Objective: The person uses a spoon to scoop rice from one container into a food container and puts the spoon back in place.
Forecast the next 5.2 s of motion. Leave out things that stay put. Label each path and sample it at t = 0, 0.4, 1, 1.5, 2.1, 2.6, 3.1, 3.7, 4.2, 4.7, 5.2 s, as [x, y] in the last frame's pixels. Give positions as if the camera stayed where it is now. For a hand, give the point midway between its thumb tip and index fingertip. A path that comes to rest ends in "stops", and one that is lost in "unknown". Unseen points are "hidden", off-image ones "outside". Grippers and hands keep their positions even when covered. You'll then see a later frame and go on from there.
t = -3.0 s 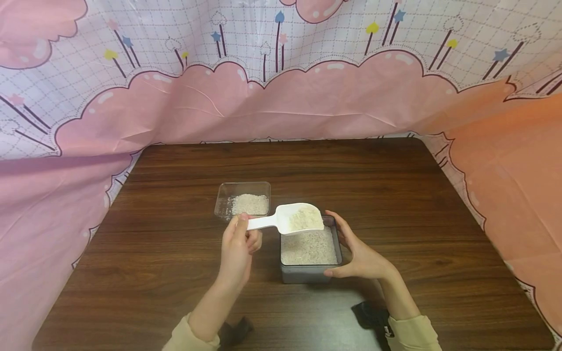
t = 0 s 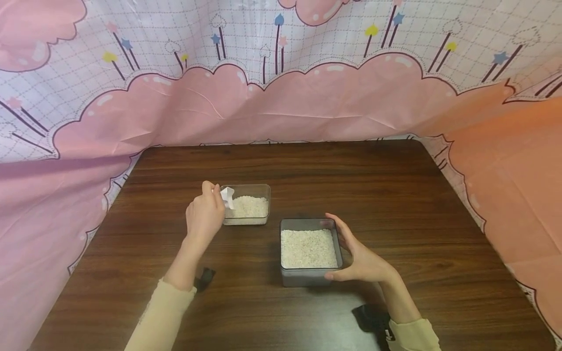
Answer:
white plastic scoop: [227, 196] [230, 192] [253, 203] [270, 213] [292, 228] [297, 234] stops
left hand: [221, 190] [213, 187] [223, 196] [244, 201] [279, 208] [287, 215] [288, 222] [286, 225] [284, 225] [279, 226] [273, 226]

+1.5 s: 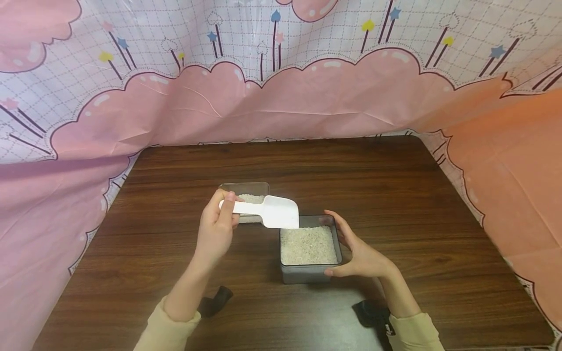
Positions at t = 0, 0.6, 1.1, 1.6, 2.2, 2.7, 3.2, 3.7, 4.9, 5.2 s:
white plastic scoop: [269, 211] [291, 225] [296, 231] [297, 234] [298, 236] [300, 237] [302, 236] [298, 234] [266, 204] [248, 195]
left hand: [242, 199] [278, 205] [286, 213] [287, 220] [285, 223] [283, 222] [278, 223] [272, 224] [235, 202] [217, 195]

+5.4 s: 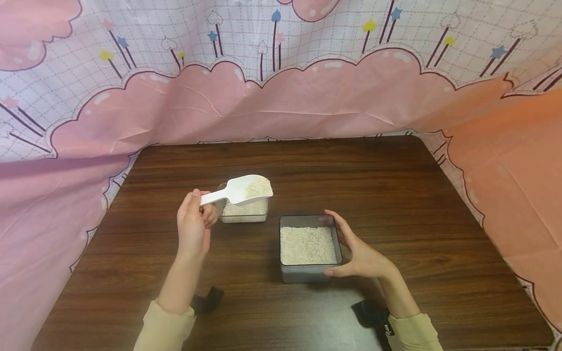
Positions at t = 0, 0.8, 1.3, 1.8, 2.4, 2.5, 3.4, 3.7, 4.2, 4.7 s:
white plastic scoop: [238, 191] [236, 195] [239, 198] [240, 198] [238, 197] [238, 193] [277, 211] [286, 220] [296, 231] [298, 237]
left hand: [209, 193] [215, 193] [222, 190] [229, 187] [233, 186] [232, 184] [251, 194] [270, 201] [292, 212] [292, 219]

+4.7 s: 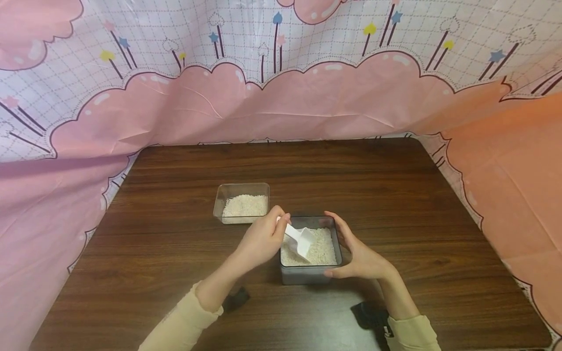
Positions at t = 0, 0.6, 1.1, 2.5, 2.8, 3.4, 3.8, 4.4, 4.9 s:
white plastic scoop: [299, 238] [296, 241] [299, 241] [292, 232] [279, 220] [242, 194] [236, 198] [233, 199] [228, 198]
left hand: [292, 220] [285, 227] [281, 226] [264, 224] [250, 216] [217, 199] [214, 200] [218, 192] [221, 188]

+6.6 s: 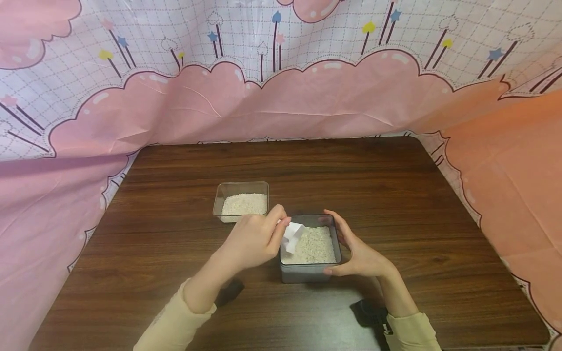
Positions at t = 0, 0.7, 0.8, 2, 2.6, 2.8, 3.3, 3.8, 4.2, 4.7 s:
white plastic scoop: [292, 235] [291, 240] [291, 240] [291, 234] [284, 226] [277, 220] [241, 194] [224, 191] [223, 196] [227, 197]
left hand: [288, 222] [283, 227] [283, 227] [266, 224] [255, 219] [246, 214] [210, 196] [196, 194] [201, 195] [211, 190]

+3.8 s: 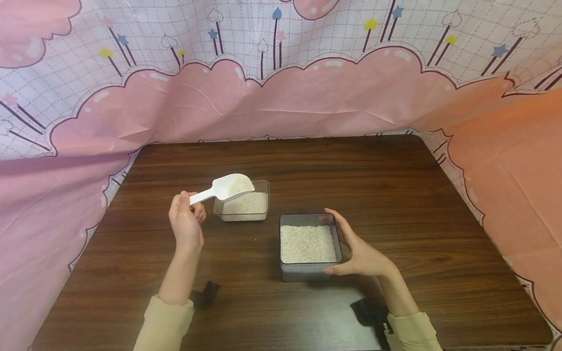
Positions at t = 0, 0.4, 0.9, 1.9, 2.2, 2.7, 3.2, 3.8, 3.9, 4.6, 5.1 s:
white plastic scoop: [224, 190] [224, 195] [227, 196] [244, 194] [263, 206] [292, 226] [295, 237] stops
left hand: [196, 193] [202, 193] [212, 189] [218, 191] [238, 197] [285, 222] [295, 225] [286, 219] [286, 218] [280, 218] [274, 219]

